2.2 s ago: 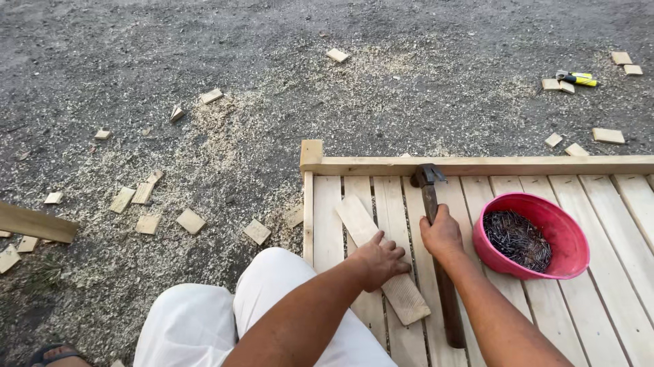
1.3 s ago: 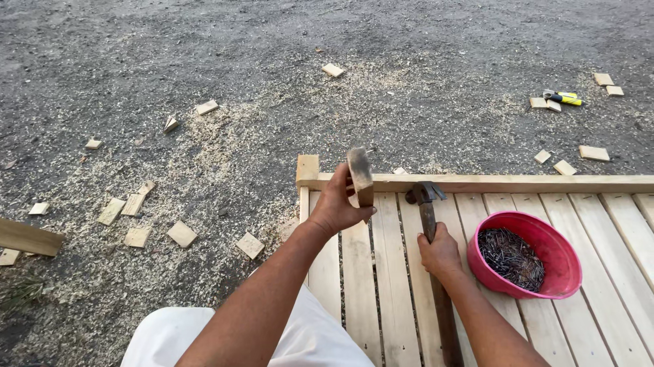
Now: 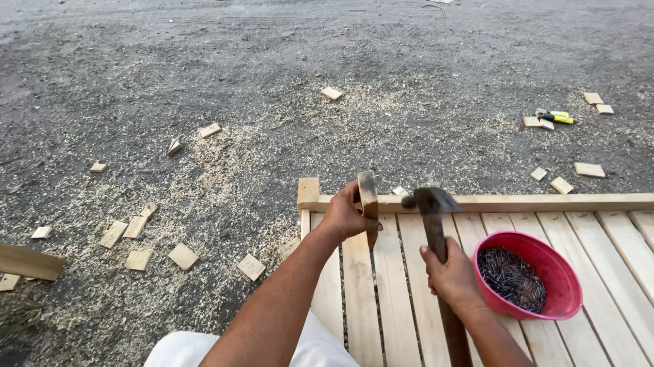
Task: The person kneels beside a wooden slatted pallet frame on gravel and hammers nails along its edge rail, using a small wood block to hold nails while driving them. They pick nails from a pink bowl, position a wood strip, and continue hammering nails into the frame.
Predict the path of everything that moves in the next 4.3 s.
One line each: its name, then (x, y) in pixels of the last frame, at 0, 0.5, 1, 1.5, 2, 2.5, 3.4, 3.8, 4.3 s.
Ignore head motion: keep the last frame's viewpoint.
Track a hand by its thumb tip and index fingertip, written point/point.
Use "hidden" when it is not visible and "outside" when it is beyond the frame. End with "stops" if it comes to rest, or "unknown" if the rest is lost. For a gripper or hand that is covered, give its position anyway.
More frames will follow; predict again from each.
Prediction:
claw hammer with wooden handle: (442, 273) (434, 267) (432, 270) (430, 296) (418, 316) (421, 305) (430, 274) (423, 270) (454, 320)
left hand: (383, 230)/(367, 183) (384, 232)/(369, 190) (386, 232)/(373, 190) (387, 233)/(373, 186) (382, 220)/(385, 171) (382, 188)/(377, 176) (384, 189)/(377, 183) (376, 187)/(374, 180) (375, 187)/(373, 179)
right hand: (421, 247)/(430, 252) (406, 243)/(414, 232) (410, 243)/(417, 243) (423, 263)/(421, 273) (405, 334)/(394, 335) (418, 340)/(431, 325) (428, 305)/(440, 293) (426, 295)/(436, 286) (477, 336)/(467, 319)

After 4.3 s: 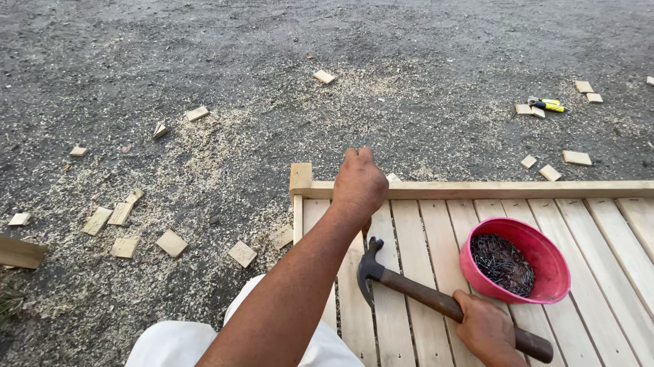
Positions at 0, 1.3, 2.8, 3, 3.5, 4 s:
claw hammer with wooden handle: (445, 305) (419, 296) stops
left hand: (368, 173)/(366, 165) (371, 174)/(370, 170) (377, 176)/(374, 175) stops
right hand: (465, 319)/(456, 303) (382, 227)/(385, 228) (369, 212)/(380, 214) (368, 212)/(378, 211) (363, 213)/(371, 209) (367, 213)/(374, 207)

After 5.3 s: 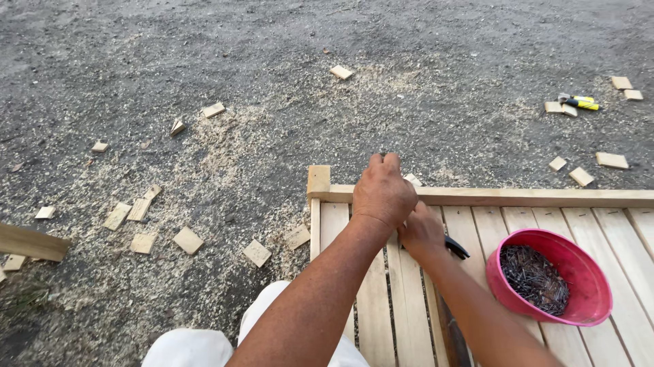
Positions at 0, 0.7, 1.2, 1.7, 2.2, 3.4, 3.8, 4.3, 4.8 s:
claw hammer with wooden handle: (448, 311) (462, 303) (500, 218) (415, 182) (403, 171) (425, 170) (455, 187) (489, 263) (441, 305)
right hand: (398, 222)/(402, 214) (452, 267)/(443, 261) (465, 196)/(473, 198) (397, 152)/(403, 161) (387, 149)/(396, 159) (412, 140)/(414, 155) (441, 172)/(442, 174) (484, 232)/(454, 236) (436, 313)/(435, 280)

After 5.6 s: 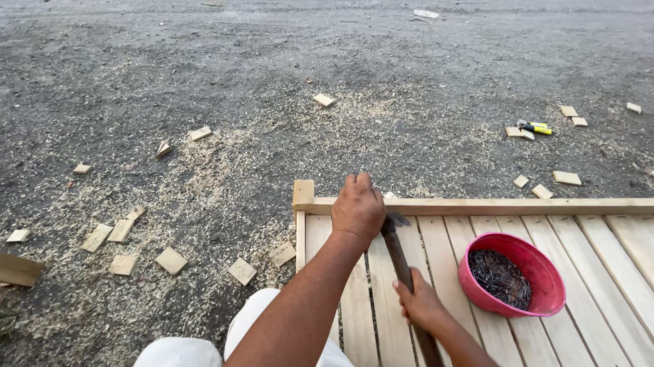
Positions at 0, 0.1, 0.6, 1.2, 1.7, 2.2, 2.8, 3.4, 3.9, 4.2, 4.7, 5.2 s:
claw hammer with wooden handle: (409, 288) (405, 301) (404, 286) (415, 293) (411, 274) (408, 270) (422, 267) (413, 272) (411, 272) (419, 268) (417, 269) (413, 274)
right hand: (395, 282)/(401, 278) (393, 303)/(399, 296) (389, 283)/(396, 277) (411, 303)/(415, 308) (402, 275)/(413, 277) (403, 275)/(413, 283) (416, 272)/(420, 283) (409, 271)/(418, 278) (403, 265)/(413, 273) (417, 269)/(419, 286) (415, 269)/(417, 287) (406, 271)/(414, 287)

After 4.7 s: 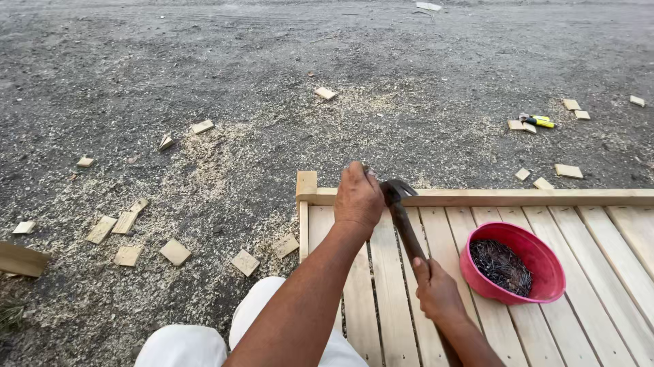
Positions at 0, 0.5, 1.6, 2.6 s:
claw hammer with wooden handle: (419, 260) (414, 265) (488, 295) (490, 294)
short wooden plank: hidden hidden (360, 205) (437, 210)
left hand: (371, 172)/(364, 175) (371, 172)/(363, 175) (365, 197)/(358, 182) (429, 193)/(421, 185)
right hand: (416, 260)/(419, 278) (407, 262)/(415, 278) (486, 298)/(486, 315) (487, 298)/(481, 319)

